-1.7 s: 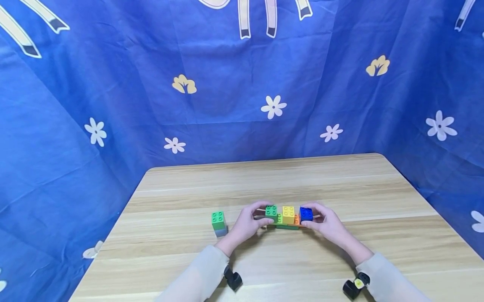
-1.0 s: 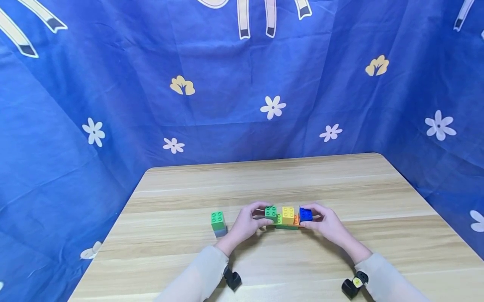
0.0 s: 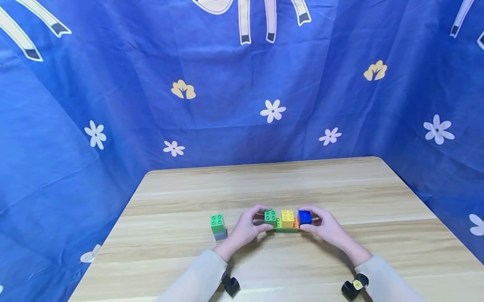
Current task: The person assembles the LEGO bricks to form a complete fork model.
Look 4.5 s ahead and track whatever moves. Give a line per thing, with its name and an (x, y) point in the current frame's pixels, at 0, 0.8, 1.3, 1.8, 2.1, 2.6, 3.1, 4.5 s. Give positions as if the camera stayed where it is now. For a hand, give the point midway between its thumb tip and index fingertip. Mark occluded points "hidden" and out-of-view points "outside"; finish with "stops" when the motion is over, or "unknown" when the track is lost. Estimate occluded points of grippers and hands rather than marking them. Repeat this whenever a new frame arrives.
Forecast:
three-pronged LEGO assembly with green, yellow and blue bricks: (287, 220) (288, 220) (288, 219) (287, 219) (287, 219) (287, 221) (285, 216) (278, 211)
long dark green LEGO brick: (287, 231) (287, 231) (287, 231) (287, 231) (287, 231) (287, 231) (285, 229) (279, 222)
left hand: (259, 219) (259, 218) (259, 219) (259, 219) (260, 218) (258, 220) (255, 215) (210, 208)
right hand: (287, 218) (290, 218) (288, 218) (288, 218) (288, 217) (290, 218) (290, 214) (284, 208)

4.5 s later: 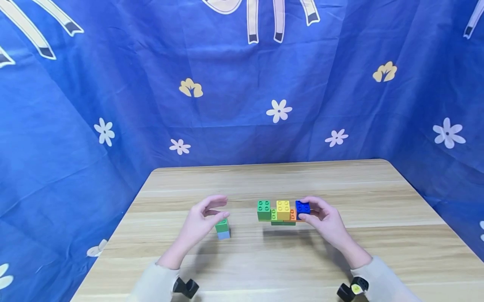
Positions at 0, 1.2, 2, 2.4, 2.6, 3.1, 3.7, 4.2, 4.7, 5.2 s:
three-pronged LEGO assembly with green, yellow and blue bricks: (283, 211) (277, 207) (272, 203) (270, 202) (268, 202) (266, 202) (258, 202) (255, 204) stops
long dark green LEGO brick: (284, 223) (276, 219) (271, 215) (270, 214) (268, 214) (265, 215) (259, 215) (256, 218) stops
green and light blue LEGO stack: (222, 227) (235, 226) (257, 225) stops
left hand: (215, 207) (223, 221) (246, 221) (240, 218) (235, 213) (230, 201) (225, 199) (221, 203) stops
right hand: (289, 209) (284, 205) (279, 202) (277, 201) (275, 201) (272, 201) (265, 200) (261, 202) stops

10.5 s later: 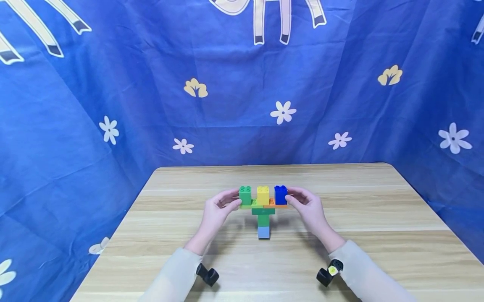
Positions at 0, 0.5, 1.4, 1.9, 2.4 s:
long dark green LEGO brick: (263, 211) (266, 206) stops
left hand: (226, 197) (231, 191) (234, 190) (230, 187) (228, 188)

